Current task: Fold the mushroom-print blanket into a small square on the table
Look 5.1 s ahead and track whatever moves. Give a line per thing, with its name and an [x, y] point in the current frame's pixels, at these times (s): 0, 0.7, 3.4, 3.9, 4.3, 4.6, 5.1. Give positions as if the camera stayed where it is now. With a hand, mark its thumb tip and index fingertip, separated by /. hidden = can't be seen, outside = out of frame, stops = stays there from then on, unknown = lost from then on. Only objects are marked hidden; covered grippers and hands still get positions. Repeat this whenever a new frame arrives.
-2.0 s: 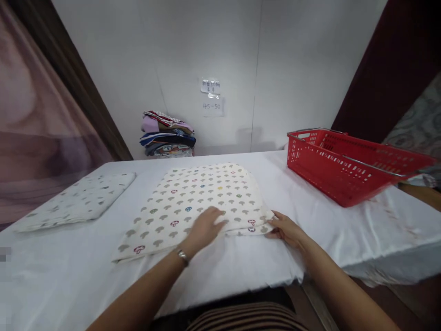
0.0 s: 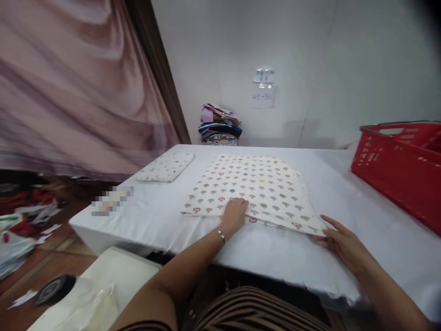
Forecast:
left hand: [241, 212]/[249, 206] [183, 203]/[185, 195] [189, 194]/[189, 191] [184, 213]/[187, 213] [191, 197]/[197, 193] [225, 174]/[226, 172] [229, 158]/[226, 156]
right hand: [320, 231]/[320, 216] [320, 224]/[316, 214] [320, 213]/[315, 209] unknown

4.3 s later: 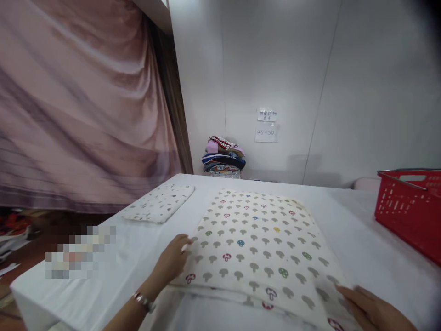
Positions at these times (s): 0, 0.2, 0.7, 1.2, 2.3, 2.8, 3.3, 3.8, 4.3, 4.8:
mushroom-print blanket: [256, 245] [257, 235] [257, 235] [257, 235] [257, 235] [257, 235] [248, 234] [249, 235] [249, 234] [256, 236]
left hand: [186, 251]/[194, 245] [230, 219]/[231, 215] [234, 194]/[230, 191] [234, 194]/[230, 190] [227, 223]/[228, 214] [232, 260]/[233, 244] [253, 294]/[254, 283] [252, 289]/[256, 281] [240, 287]/[246, 279] [226, 283]/[236, 276]
right hand: [333, 296]/[323, 285] [282, 241]/[274, 231] [291, 209]/[291, 204] [291, 202]/[292, 198] [304, 239]/[303, 227] [364, 261]/[356, 251] [379, 327]/outside [377, 310]/[382, 315] [368, 323]/outside [374, 317]/[389, 328]

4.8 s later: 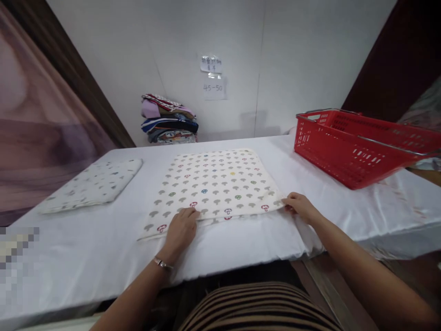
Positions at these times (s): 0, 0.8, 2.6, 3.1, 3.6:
mushroom-print blanket: [214, 184] [221, 186] [215, 184] [219, 168] [221, 164]
left hand: [192, 221]/[200, 215] [170, 239]/[180, 230] [204, 192]/[203, 188] [261, 172]/[269, 174] [263, 171]/[264, 172]
right hand: [282, 200]/[288, 202] [292, 201]/[292, 197] [287, 204]/[286, 191] [288, 208]/[286, 194] [287, 211]/[282, 200]

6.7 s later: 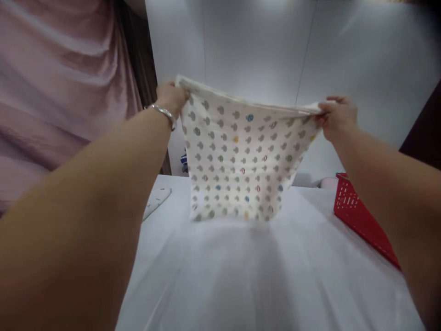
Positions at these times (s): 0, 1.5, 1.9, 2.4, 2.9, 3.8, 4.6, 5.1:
mushroom-print blanket: [243, 154] [251, 240] [249, 235] stops
left hand: [188, 91]/[184, 85] [171, 294]/[186, 275] [223, 287]/[225, 284] [224, 284]/[226, 286] [227, 295]/[227, 290] [226, 281]/[227, 279] [226, 279]/[226, 279] [228, 285]/[230, 284]
right hand: [320, 107]/[326, 101] [321, 304]/[320, 290] [269, 294]/[264, 292] [267, 293]/[266, 297] [268, 298]/[268, 303] [270, 291]/[266, 293] [264, 299]/[264, 298] [270, 289]/[265, 291]

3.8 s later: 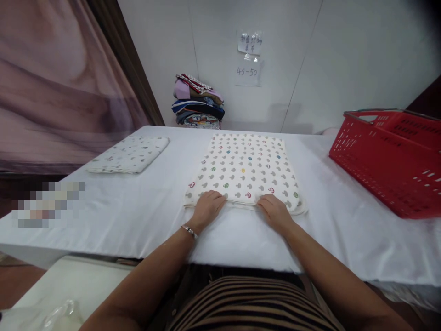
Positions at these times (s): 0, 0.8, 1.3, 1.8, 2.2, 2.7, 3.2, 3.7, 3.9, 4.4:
left hand: [225, 201]/[226, 200] [225, 200]/[225, 201] [227, 203]/[229, 203] [235, 208]/[234, 205] [238, 205]/[236, 205] [237, 204]/[236, 206] [237, 206]/[235, 209] [237, 206]/[237, 206] [237, 204]/[237, 205] [237, 201]/[237, 202]

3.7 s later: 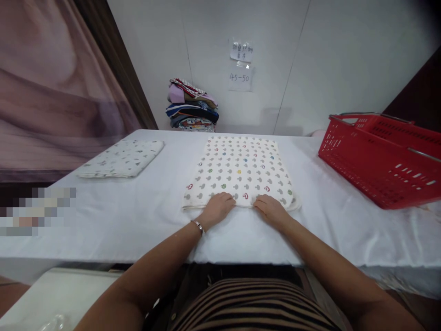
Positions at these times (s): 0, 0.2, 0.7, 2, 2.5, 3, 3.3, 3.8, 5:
left hand: [235, 206]/[235, 206] [234, 203]/[235, 205] [234, 200]/[234, 201] [234, 202]/[233, 205] [240, 208]/[242, 207] [241, 205]/[244, 207] [242, 206]/[244, 208] [241, 206]/[243, 207] [240, 209]/[245, 199]
right hand: [256, 207]/[254, 209] [257, 205]/[254, 209] [256, 205]/[254, 209] [259, 204]/[254, 204] [260, 203]/[255, 204] [257, 205]/[256, 208] [254, 207]/[254, 209] [258, 206]/[256, 209] [247, 207]/[244, 207]

